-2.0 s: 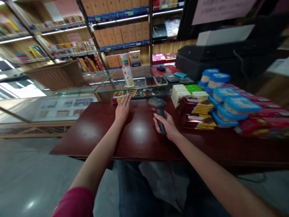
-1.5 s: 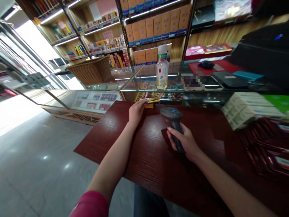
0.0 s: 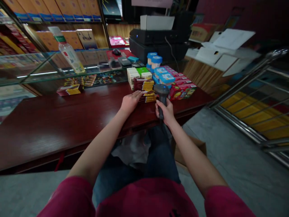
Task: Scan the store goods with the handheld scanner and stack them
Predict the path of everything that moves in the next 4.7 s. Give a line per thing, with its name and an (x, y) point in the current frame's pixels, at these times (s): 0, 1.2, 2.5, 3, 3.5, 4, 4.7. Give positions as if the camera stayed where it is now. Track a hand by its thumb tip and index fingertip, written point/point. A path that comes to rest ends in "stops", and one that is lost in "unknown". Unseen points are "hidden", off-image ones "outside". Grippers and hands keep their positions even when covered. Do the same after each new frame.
gray handheld barcode scanner: (162, 98) (89, 98) (103, 95) (169, 100) (133, 95) (94, 96) (91, 99)
maroon and yellow chocolate bar: (69, 88) (68, 89) (82, 87) (146, 93) (150, 93) stops
maroon and yellow chocolate bar: hidden hidden (68, 89) (68, 89) (68, 89) (77, 91) (84, 88)
left hand: (138, 99)/(145, 93) (67, 98)/(67, 86) (77, 91)/(76, 87) (144, 98)/(149, 94) (110, 94)/(112, 81) (74, 95)/(78, 91) (79, 90)/(79, 88)
right hand: (156, 100)/(159, 99) (82, 100)/(85, 100) (95, 98)/(99, 97) (163, 101)/(165, 99) (125, 100)/(130, 98) (88, 101)/(89, 99) (86, 106)/(91, 105)

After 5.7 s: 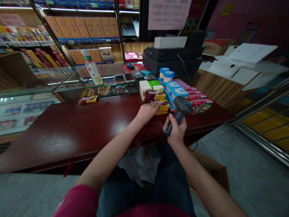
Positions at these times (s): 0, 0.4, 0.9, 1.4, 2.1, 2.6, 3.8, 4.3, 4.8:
gray handheld barcode scanner: (179, 113) (122, 105) (106, 105) (103, 107) (175, 110) (184, 110) (103, 103) (99, 106) (110, 104)
maroon and yellow chocolate bar: (89, 99) (89, 99) (94, 96) (94, 98) (154, 100) (161, 102) stops
maroon and yellow chocolate bar: hidden hidden hidden hidden (89, 101) (89, 101) (82, 92) (85, 94) (87, 94)
left hand: (155, 108)/(162, 104) (96, 103)/(95, 92) (88, 99)/(89, 96) (90, 99)/(90, 98) (146, 107)/(151, 102) (158, 107)/(163, 103) (87, 98)/(89, 98) (91, 99)/(93, 100) (93, 100)/(93, 100)
right hand: (169, 113)/(174, 111) (115, 107)/(118, 105) (100, 109)/(104, 108) (97, 112)/(100, 110) (166, 112)/(171, 114) (175, 110)/(179, 113) (96, 111)/(103, 108) (96, 113)/(98, 109) (106, 111)/(110, 108)

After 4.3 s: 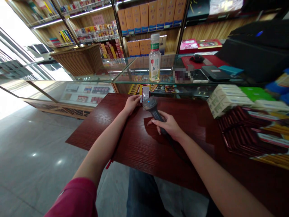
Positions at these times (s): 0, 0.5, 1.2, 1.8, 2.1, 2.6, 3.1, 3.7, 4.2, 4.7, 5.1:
gray handheld barcode scanner: (154, 112) (172, 114) hidden hidden hidden (246, 165) (199, 145) (177, 122) (174, 121) (179, 119) (278, 150)
maroon and yellow chocolate bar: (144, 93) (147, 94) outside outside outside (189, 119) (177, 117) (141, 112) (134, 101) (128, 94) (129, 95)
left hand: (143, 96)/(144, 97) (145, 99)/(144, 98) (268, 146)/(276, 139) (268, 150)/outside (260, 153)/(285, 148) (173, 121)/(172, 116) (165, 123)/(164, 118) (130, 118)/(137, 113) (138, 114)/(135, 104) (132, 106)/(130, 95) (200, 133)/(215, 114)
right hand: (151, 120)/(151, 114) (166, 124)/(168, 119) unknown

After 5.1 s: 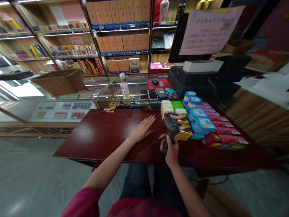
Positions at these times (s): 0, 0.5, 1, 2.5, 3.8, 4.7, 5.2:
gray handheld barcode scanner: (170, 131) (201, 153) (152, 135) (127, 125) (177, 142) (137, 125) (130, 123)
maroon and yellow chocolate bar: hidden hidden hidden hidden (171, 128) (123, 112) (123, 111)
maroon and yellow chocolate bar: (182, 127) (181, 130) (138, 122) (109, 110) stops
left hand: (152, 131)/(156, 119) (173, 134)/(179, 130) (135, 126)/(136, 124) (102, 113)/(104, 110) (161, 135)/(167, 128) (121, 116)/(120, 113) (121, 116)/(121, 113)
right hand: (167, 135)/(166, 137) (196, 155)/(195, 152) (149, 141)/(151, 138) (126, 127)/(126, 129) (170, 147)/(173, 144) (134, 127)/(135, 126) (128, 125)/(129, 127)

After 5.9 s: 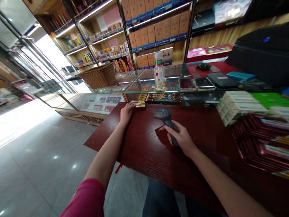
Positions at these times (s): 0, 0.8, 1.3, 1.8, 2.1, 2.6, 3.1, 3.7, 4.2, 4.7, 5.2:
gray handheld barcode scanner: (167, 122) (169, 122) outside outside (195, 131) (174, 122) (176, 123) (173, 122) (184, 118) outside outside
maroon and yellow chocolate bar: hidden hidden hidden hidden hidden hidden hidden hidden outside outside (228, 140)
maroon and yellow chocolate bar: hidden (266, 150) outside (248, 141) (168, 111) (159, 107) (147, 104) (136, 101) (136, 102) (138, 104) (138, 104)
left hand: (134, 108)/(137, 104) (135, 107)/(138, 101) (251, 160)/(267, 149) (212, 134)/(219, 129) (163, 112)/(161, 111) (155, 111)/(155, 109) (142, 109)/(145, 105) (131, 109)/(134, 100) (137, 109)/(140, 102) (258, 165)/(274, 149) (204, 135)/(211, 130)
right hand: (164, 126)/(164, 127) (165, 125)/(166, 126) outside outside (191, 137)/(191, 133) (171, 129)/(173, 126) (172, 128)/(174, 126) (170, 129)/(171, 127) (177, 125)/(182, 122) outside outside

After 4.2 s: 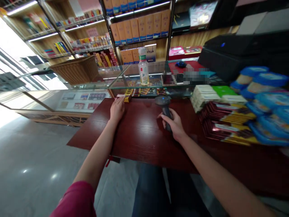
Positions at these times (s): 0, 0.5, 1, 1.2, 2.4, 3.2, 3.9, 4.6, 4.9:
gray handheld barcode scanner: (165, 108) (257, 155) (241, 155) (191, 126) (163, 113) (163, 113) (254, 142) (197, 124) (170, 116)
maroon and yellow chocolate bar: (230, 128) (231, 134) (196, 122) (163, 104) (126, 95) (122, 96) stops
maroon and yellow chocolate bar: hidden hidden hidden (226, 131) (226, 131) (226, 131) (219, 128) (158, 105) (150, 102)
left hand: (123, 104)/(126, 97) (213, 137)/(222, 125) (181, 121)/(186, 116) (157, 108)/(157, 105) (123, 102)/(126, 97) (121, 104)/(125, 96) (214, 138)/(222, 127) (154, 109)/(154, 107) (147, 105)/(146, 104)
right hand: (160, 115)/(164, 112) (234, 161)/(246, 158) (228, 164)/(228, 159) (185, 135)/(187, 131) (159, 119)/(162, 118) (159, 118)/(161, 119) (238, 151)/(240, 147) (192, 130)/(192, 128) (166, 121)/(167, 119)

